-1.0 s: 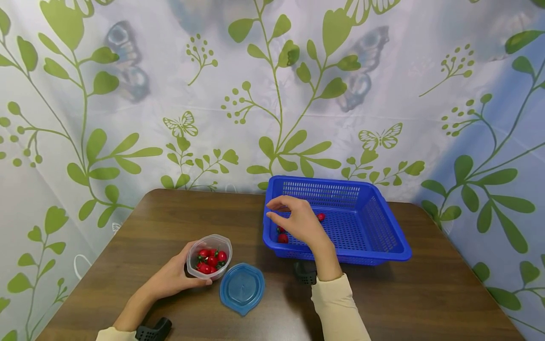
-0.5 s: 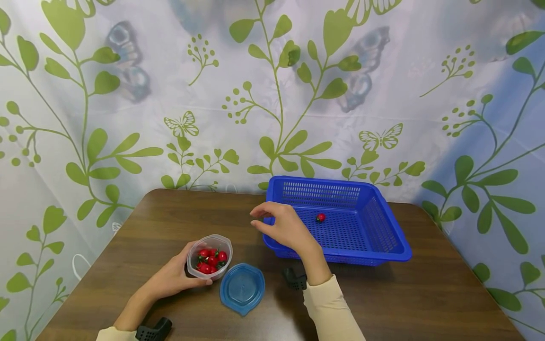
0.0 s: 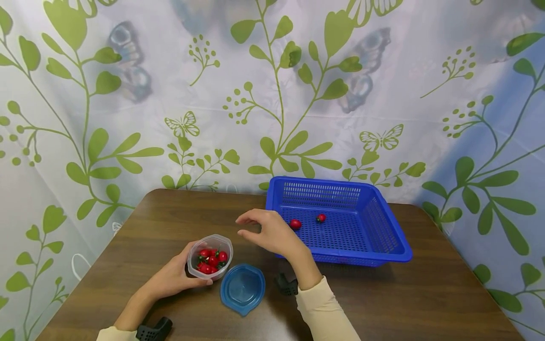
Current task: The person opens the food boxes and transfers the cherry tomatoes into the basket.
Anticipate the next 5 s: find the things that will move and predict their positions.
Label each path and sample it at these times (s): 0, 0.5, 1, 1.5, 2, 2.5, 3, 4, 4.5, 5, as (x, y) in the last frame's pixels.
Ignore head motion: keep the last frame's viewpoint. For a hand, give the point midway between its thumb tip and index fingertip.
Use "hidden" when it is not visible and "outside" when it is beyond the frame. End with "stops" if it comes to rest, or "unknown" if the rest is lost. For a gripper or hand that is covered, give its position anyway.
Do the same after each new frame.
red cherry tomato: (204, 268) (204, 268) (204, 268) (204, 268) (204, 268) (202, 269) (201, 268) (202, 263) (207, 251) (216, 242)
right hand: (241, 229) (230, 236) (217, 250) (209, 261) (206, 268) (204, 271) (202, 270) (203, 265) (208, 253) (216, 244)

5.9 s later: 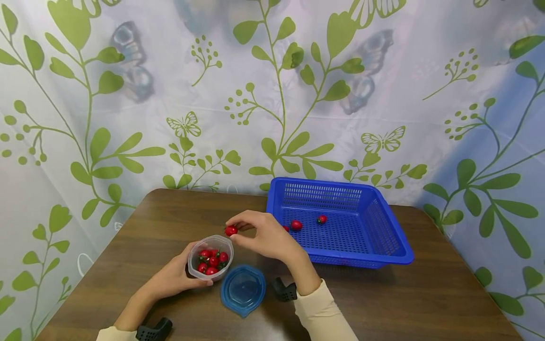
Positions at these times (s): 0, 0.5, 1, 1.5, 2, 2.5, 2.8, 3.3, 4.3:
red cherry tomato: (231, 230) (237, 226) (247, 220) (257, 216) (264, 213) (277, 209) (286, 206) (298, 206) (307, 210)
right hand: (232, 234) (238, 229) (248, 223) (258, 220) (267, 216) (280, 212) (288, 210) (300, 209) (310, 213)

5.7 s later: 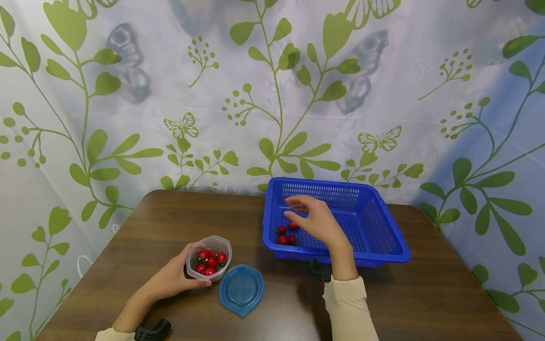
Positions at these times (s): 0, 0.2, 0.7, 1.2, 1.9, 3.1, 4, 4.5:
right hand: (290, 210) (285, 211) (274, 214) (257, 221) (240, 233) (210, 262) (207, 274) (206, 274)

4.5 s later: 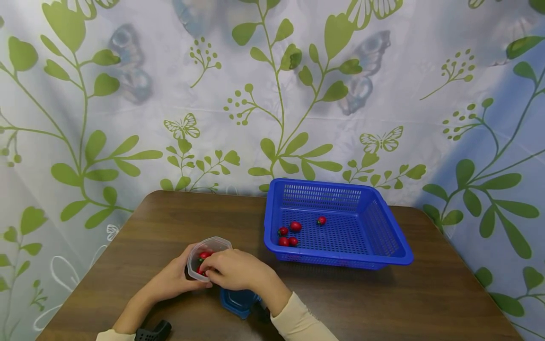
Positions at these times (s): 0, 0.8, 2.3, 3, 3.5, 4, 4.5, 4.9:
red cherry tomato: (204, 255) (204, 255) (200, 261) (198, 267) (198, 266) (199, 265) (201, 261) (203, 256)
right hand: (206, 275) (200, 271) (202, 263) (198, 268) (198, 267) (200, 266) (201, 261) (203, 257)

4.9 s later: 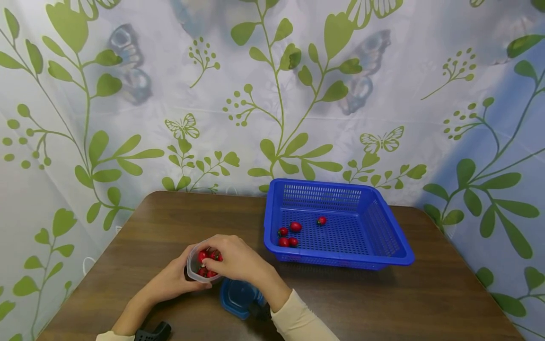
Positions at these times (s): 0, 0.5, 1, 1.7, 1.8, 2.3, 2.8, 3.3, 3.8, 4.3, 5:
red cherry tomato: (203, 257) (210, 248) (218, 242) (233, 230) (236, 228) (250, 221) (261, 218) (274, 213) (283, 215) (292, 215) (294, 218)
right hand: (203, 258) (210, 249) (218, 243) (234, 232) (237, 230) (251, 223) (262, 220) (276, 216) (285, 218) (293, 217) (292, 217)

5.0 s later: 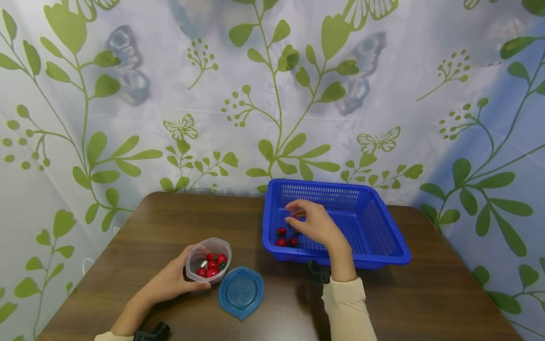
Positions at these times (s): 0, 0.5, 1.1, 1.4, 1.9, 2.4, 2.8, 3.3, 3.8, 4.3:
right hand: (290, 217) (281, 215) (272, 217) (267, 219) (260, 221) (251, 226) (242, 232) (234, 239) (228, 245) (219, 255)

